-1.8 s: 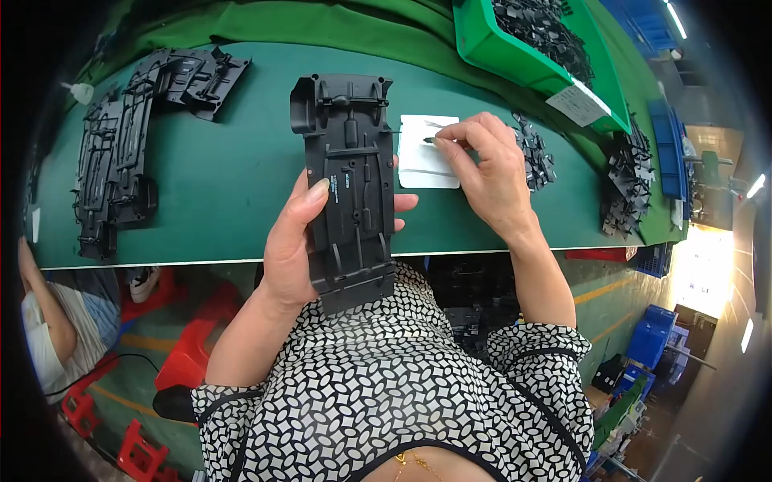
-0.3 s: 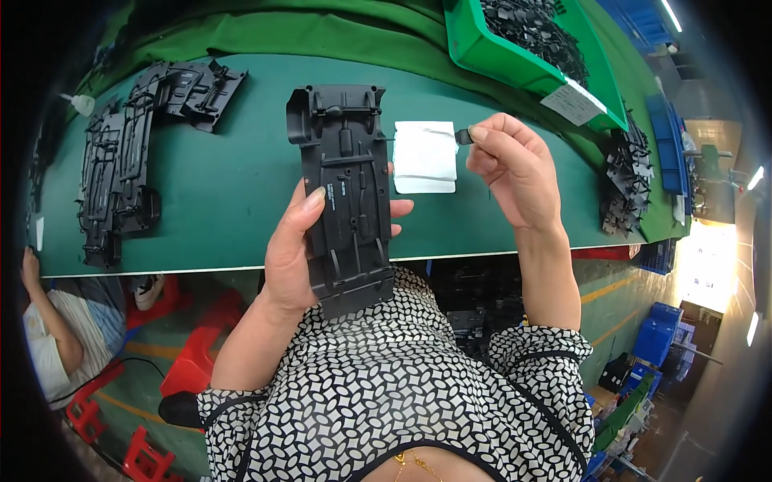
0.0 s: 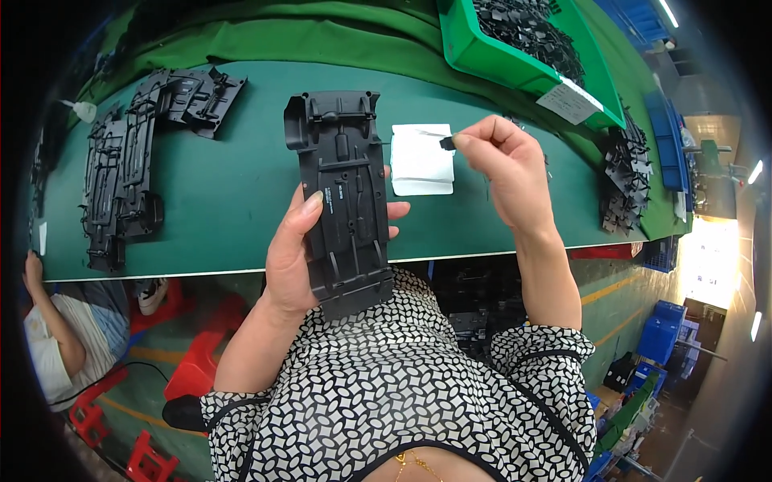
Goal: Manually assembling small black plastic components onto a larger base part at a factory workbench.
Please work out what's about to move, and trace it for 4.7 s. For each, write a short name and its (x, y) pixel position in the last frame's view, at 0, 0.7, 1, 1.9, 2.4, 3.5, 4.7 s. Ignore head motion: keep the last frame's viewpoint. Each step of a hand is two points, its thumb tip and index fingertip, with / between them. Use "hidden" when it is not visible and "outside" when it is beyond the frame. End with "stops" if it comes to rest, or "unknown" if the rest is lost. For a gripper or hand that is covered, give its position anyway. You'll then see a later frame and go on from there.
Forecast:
small black plastic tab: (448, 143) (424, 149) (428, 148) (443, 153) (425, 153) (401, 251) (393, 278)
right hand: (464, 135)/(466, 142) (446, 155)/(441, 151) (442, 152)/(447, 148) (457, 144)/(455, 151) (441, 162)/(446, 151) (423, 255)/(418, 250) (424, 290)/(409, 277)

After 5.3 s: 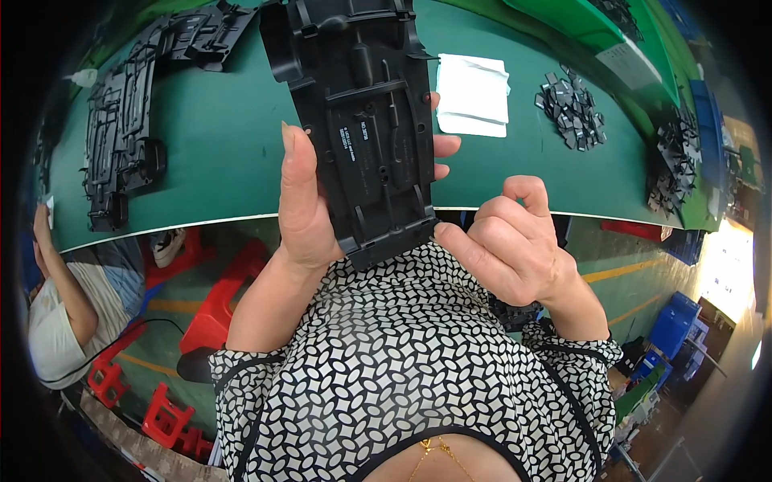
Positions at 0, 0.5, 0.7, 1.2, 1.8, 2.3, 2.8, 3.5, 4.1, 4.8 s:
black plastic toy car chassis: (370, 134) (371, 136) (368, 131) (369, 130) (375, 127) (375, 128) (361, 121) (364, 126) (363, 126) (387, 107)
small black plastic tab: (432, 227) (430, 226) (429, 218) (428, 219) (434, 218) (427, 218) (423, 209) (433, 204) (425, 212) (388, 239)
right hand: (464, 244)/(454, 230) (454, 235)/(448, 224) (449, 232)/(447, 223) (454, 230)/(455, 222) (457, 224)/(467, 222) (460, 233)/(453, 227) (438, 219)/(442, 209) (456, 211)/(458, 200) (446, 222)/(451, 210) (420, 242)/(411, 228)

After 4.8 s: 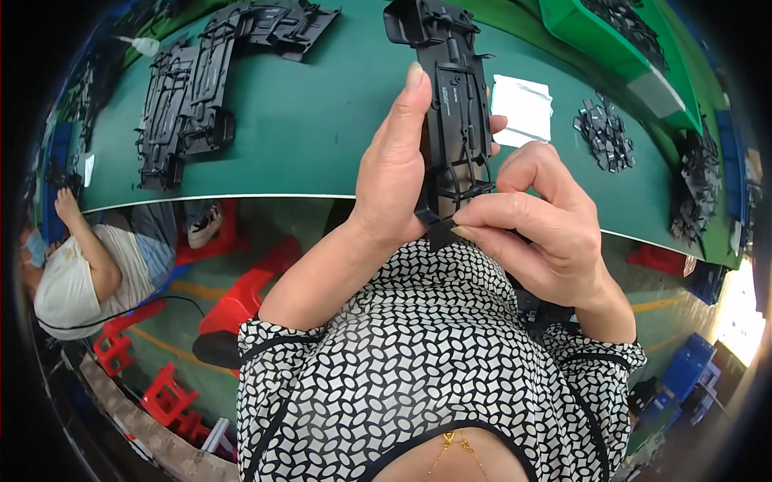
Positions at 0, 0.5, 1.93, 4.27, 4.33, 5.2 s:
black plastic toy car chassis: (454, 114) (451, 113) (460, 93) (385, 100) (390, 102) hidden
left hand: (400, 69)/(475, 91) (404, 68)/(469, 88) (416, 85)/(464, 63) (306, 86)/(394, 50) (319, 87)/(403, 58) unknown
right hand: (473, 232)/(470, 214) (468, 227)/(462, 212) (483, 257)/(464, 227) (545, 215)/(547, 207) (583, 194)/(586, 185) (620, 141)/(620, 133)

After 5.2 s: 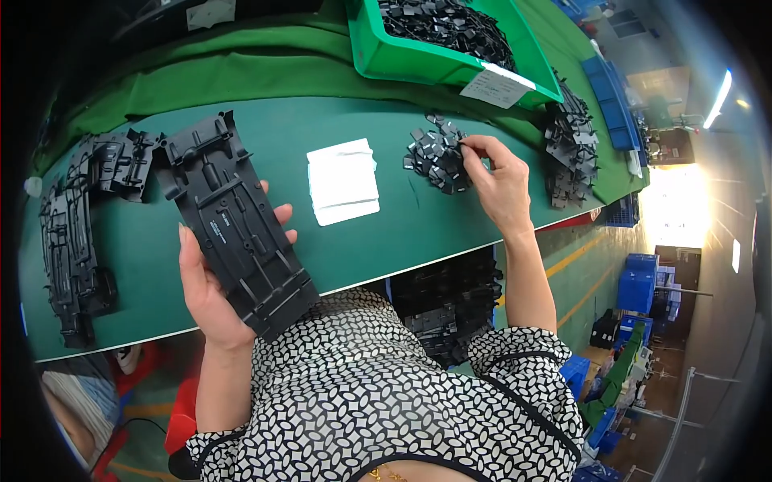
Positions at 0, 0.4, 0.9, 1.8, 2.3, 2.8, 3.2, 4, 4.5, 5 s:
small black plastic tab: (461, 145) (459, 148) (378, 156) (335, 173) (333, 164) (338, 167) (336, 170) (344, 172) (381, 168) (340, 167)
right hand: (464, 153)/(463, 144) (469, 157)/(467, 146) (397, 162)/(396, 150) (351, 171)/(350, 164) (347, 160)/(346, 155) (352, 163)/(352, 156) (364, 171)/(357, 171) (364, 173)/(361, 169) (394, 156)/(404, 168) (355, 173)/(357, 163)

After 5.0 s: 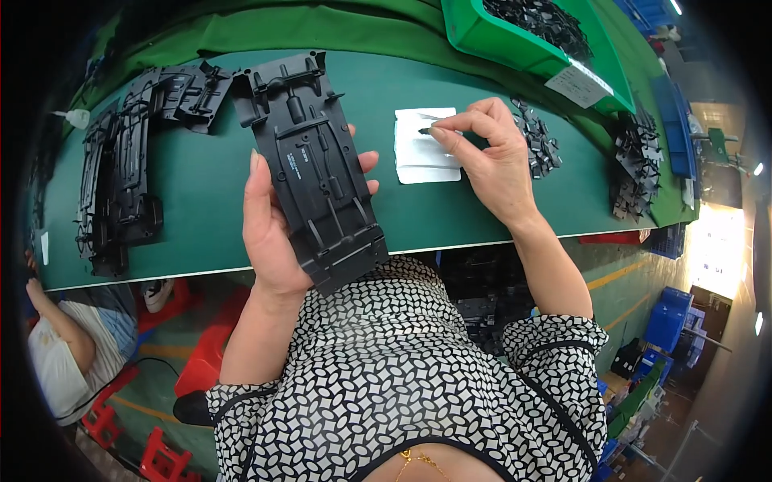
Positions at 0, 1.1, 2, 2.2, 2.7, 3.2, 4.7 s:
black plastic toy car chassis: (312, 169) (293, 193) (318, 203) (313, 203) (299, 205) (325, 200) (348, 171)
small black plastic tab: (425, 131) (445, 158) (382, 249) (379, 248) (373, 250) (382, 269) hidden
left hand: (247, 155)/(333, 125) (244, 154)/(331, 124) (222, 173)/(329, 122) unknown
right hand: (440, 139)/(442, 131) (456, 170)/(459, 161) (409, 265)/(407, 258) (409, 269)/(404, 257) (410, 267)/(403, 250) (396, 279)/(382, 293) (391, 284)/(388, 280)

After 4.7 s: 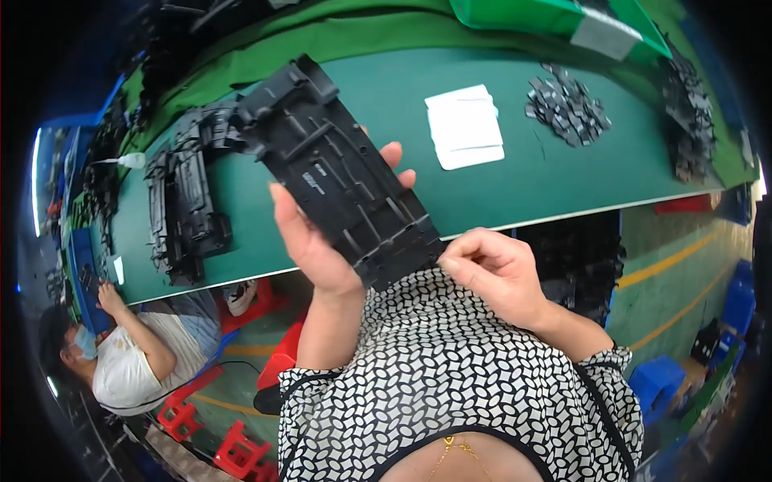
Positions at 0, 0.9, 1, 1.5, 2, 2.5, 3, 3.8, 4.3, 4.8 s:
black plastic toy car chassis: (338, 175) hidden (703, 72) (685, 60) (669, 54) (698, 60) stops
black plastic toy car chassis: (223, 127) (223, 127) (223, 127) (223, 127) (223, 127) (223, 127) (227, 122) (370, 118) (410, 234) (334, 173)
left hand: (256, 194)/(342, 127) (303, 178)/(342, 131) (309, 175)/(346, 131) (315, 173)/(354, 135) (324, 177)/(364, 136) (319, 176)/(356, 143) (307, 175)/(333, 147) (274, 178)/(337, 121) (354, 203)/(471, 191) (270, 189)/(355, 135)
right hand: (445, 269)/(443, 265) (710, 116)/(705, 122) (712, 105)/(707, 108) (705, 92)/(700, 95) (698, 85)/(691, 88) (523, 50)/(519, 46) (273, 134)/(254, 76) (521, 81)/(458, 5) (478, 112)/(404, 59) (581, 109)/(578, 100)

